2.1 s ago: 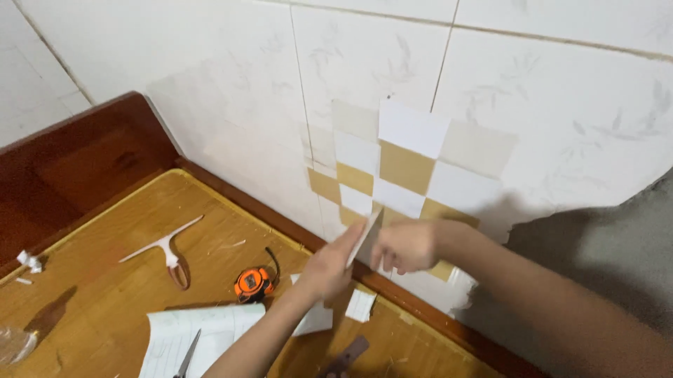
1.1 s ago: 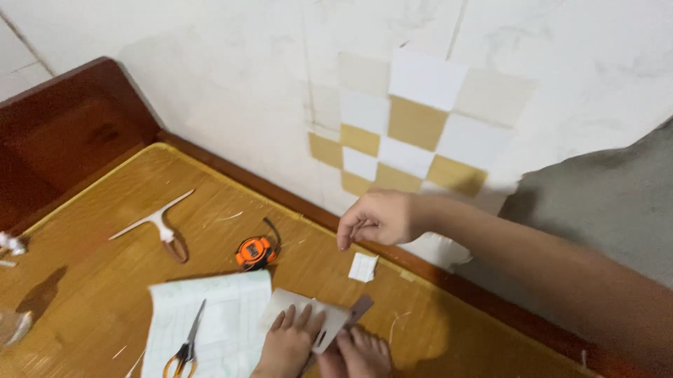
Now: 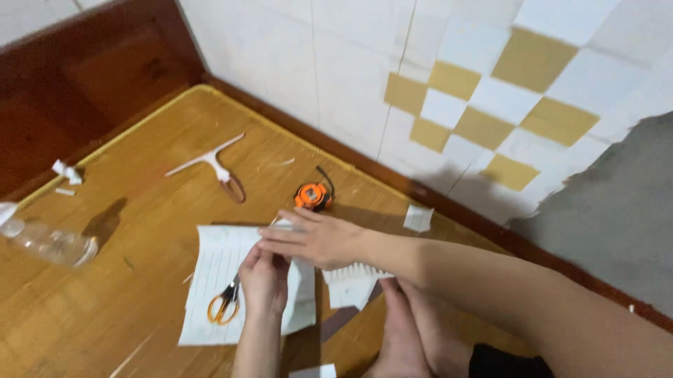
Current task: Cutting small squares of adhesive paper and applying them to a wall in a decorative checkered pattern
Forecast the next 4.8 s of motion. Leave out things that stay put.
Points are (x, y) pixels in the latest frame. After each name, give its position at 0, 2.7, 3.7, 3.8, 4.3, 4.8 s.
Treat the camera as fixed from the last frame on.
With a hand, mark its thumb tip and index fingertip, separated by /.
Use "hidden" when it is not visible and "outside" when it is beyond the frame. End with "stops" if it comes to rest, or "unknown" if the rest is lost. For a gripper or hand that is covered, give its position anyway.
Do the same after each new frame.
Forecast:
white slotted plastic scraper: (355, 269) (559, 15) (510, 108) (464, 124) (462, 128) (455, 85)
left hand: (269, 245)/(276, 246) (575, 153)/(497, 50) (409, 279)/(435, 284) (390, 277)/(414, 288) (370, 275)/(396, 266) (408, 228)/(388, 206)
right hand: (303, 259)/(266, 244) (557, 67)/(515, 57) (499, 149)/(498, 139) (480, 153)/(449, 141) (464, 159)/(460, 137) (442, 126)/(436, 118)

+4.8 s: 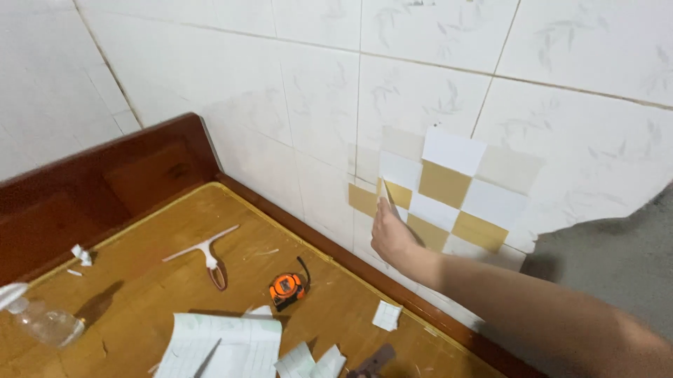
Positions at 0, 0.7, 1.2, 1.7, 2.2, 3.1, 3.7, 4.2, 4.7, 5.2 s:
white slotted plastic scraper: (385, 204) (355, 187) (349, 192) (348, 184) (356, 181) (348, 210) (351, 186) (380, 172) (423, 182) (427, 226)
left hand: (363, 331)/(347, 306) (381, 224)/(362, 213) (364, 217)/(346, 185) (364, 209)/(351, 174) (374, 201)/(361, 178) (348, 217)/(338, 209) (364, 206)/(352, 182) (391, 202)/(377, 167) (412, 223)/(409, 175) (442, 240)/(453, 219)
right hand: (382, 236)/(381, 227) (365, 212)/(363, 208) (381, 168)/(356, 149) (433, 114)/(427, 90) (415, 235)/(396, 227) (391, 227)/(374, 205) (394, 231)/(382, 212) (399, 246)/(404, 221) (467, 194)/(467, 169) (456, 266)/(449, 233)

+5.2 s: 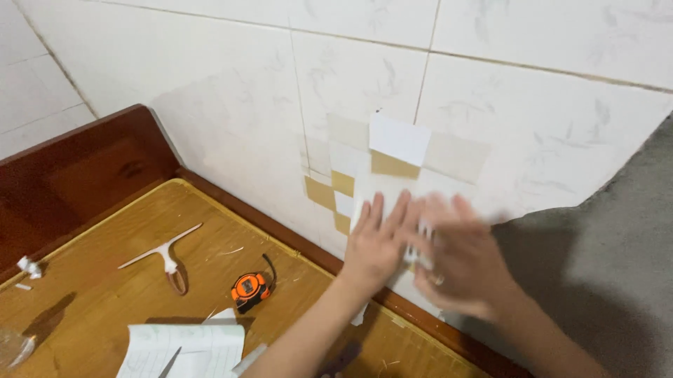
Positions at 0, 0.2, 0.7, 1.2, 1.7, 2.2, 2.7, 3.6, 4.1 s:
white slotted plastic scraper: (389, 217) (397, 221) (403, 197) (405, 194) (364, 162) (336, 140) (401, 137) (418, 199) (420, 226)
left hand: (405, 231)/(415, 209) (393, 243)/(403, 211) (380, 212)/(387, 195) (395, 218)/(395, 197) (371, 215)/(364, 219) (371, 196)/(358, 189) (400, 186)/(375, 150) (424, 232)/(417, 194) (410, 245)/(415, 216)
right hand: (418, 258)/(408, 225) (409, 280)/(388, 221) (389, 224)/(369, 195) (394, 213)/(384, 181) (337, 204)/(336, 189) (350, 157)/(355, 162) (386, 165)/(385, 152) (420, 221)/(395, 198) (418, 241)/(417, 217)

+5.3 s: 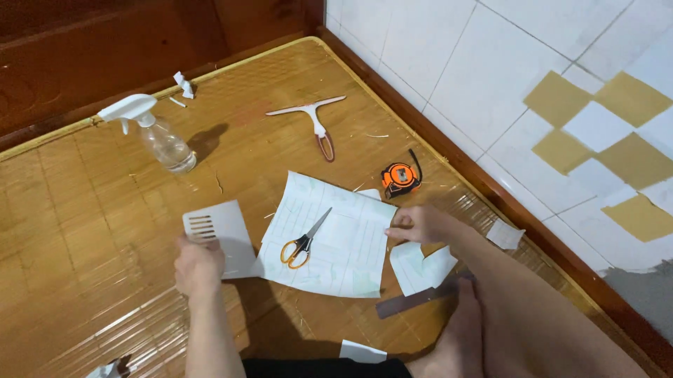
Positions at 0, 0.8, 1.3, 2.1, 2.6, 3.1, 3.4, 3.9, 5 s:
orange-handled scissors: (304, 240) (304, 240) (304, 240) (304, 240) (304, 240) (304, 240) (304, 240) (304, 240) (315, 231)
small white adhesive paper piece: (414, 269) (343, 222) (326, 215) (319, 211) (317, 224) (323, 241) (325, 216) (330, 223) (366, 168)
left hand: (213, 244)/(187, 239) (322, 224)/(330, 218) (311, 225)/(306, 218) (276, 206)/(295, 214) (309, 229)/(314, 227) (315, 237)/(320, 227) (316, 235)/(318, 230) (289, 230)/(295, 212) (327, 248)/(321, 231)
right hand: (388, 242)/(394, 226) (358, 221)/(357, 216) (346, 226)/(346, 204) (335, 221)/(328, 214) (324, 243)/(327, 222) (331, 250)/(326, 223) (357, 212)/(330, 207) (339, 230)/(350, 194) (369, 190)/(376, 168)

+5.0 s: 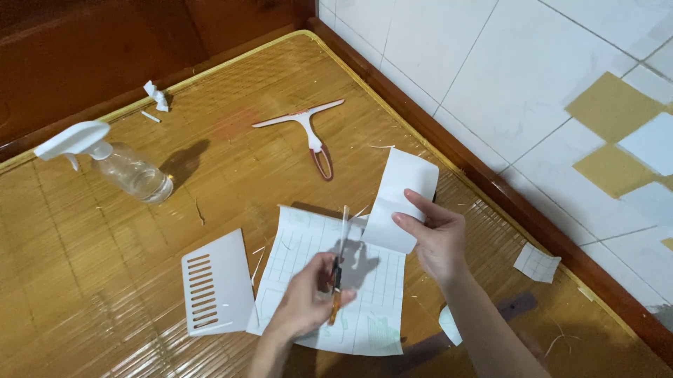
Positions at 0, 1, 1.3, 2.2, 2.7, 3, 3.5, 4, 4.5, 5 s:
orange-handled scissors: (338, 269) (351, 271) (350, 270) (350, 267) (350, 266) (349, 266) (347, 264) (346, 261) stops
small white adhesive paper piece: (401, 201) (402, 204) (401, 203) (401, 204) (394, 208) (390, 210) (384, 215) (381, 212) (378, 210) (376, 214)
left hand: (353, 294)/(343, 266) (367, 289)/(352, 275) (366, 289)/(352, 275) (364, 288)/(355, 271) (363, 287)/(354, 270) (362, 286)/(353, 269) stops
right hand: (401, 221)/(409, 196) (398, 224)/(408, 195) (397, 224)/(409, 194) (395, 227)/(405, 198) (387, 232)/(396, 204) (384, 235)/(392, 206) (376, 243)/(385, 214) (380, 235)/(388, 212) (375, 219)/(384, 195) (369, 224)/(380, 201)

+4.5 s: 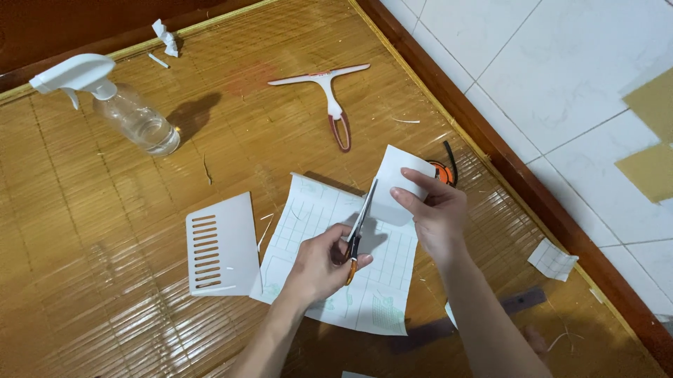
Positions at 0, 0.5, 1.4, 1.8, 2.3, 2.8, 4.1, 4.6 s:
orange-handled scissors: (356, 236) (355, 234) (353, 229) (350, 230) (344, 227) (317, 215) (334, 238) (328, 227)
small white adhesive paper piece: (399, 187) (396, 191) (384, 202) (380, 205) (378, 210) (357, 214) (364, 260) (376, 255)
left hand: (368, 261)/(357, 241) (368, 260)/(358, 242) (367, 253)/(352, 236) (365, 252)/(350, 234) (360, 247)/(345, 232) (337, 225)/(335, 212) (351, 259)/(348, 235) (356, 246)/(342, 228)
right hand: (394, 197)/(407, 171) (387, 201)/(401, 177) (371, 211)/(385, 185) (364, 214)/(377, 187) (371, 223)/(383, 195) (374, 228)/(371, 224) (384, 251)/(365, 235) (375, 249)/(385, 258)

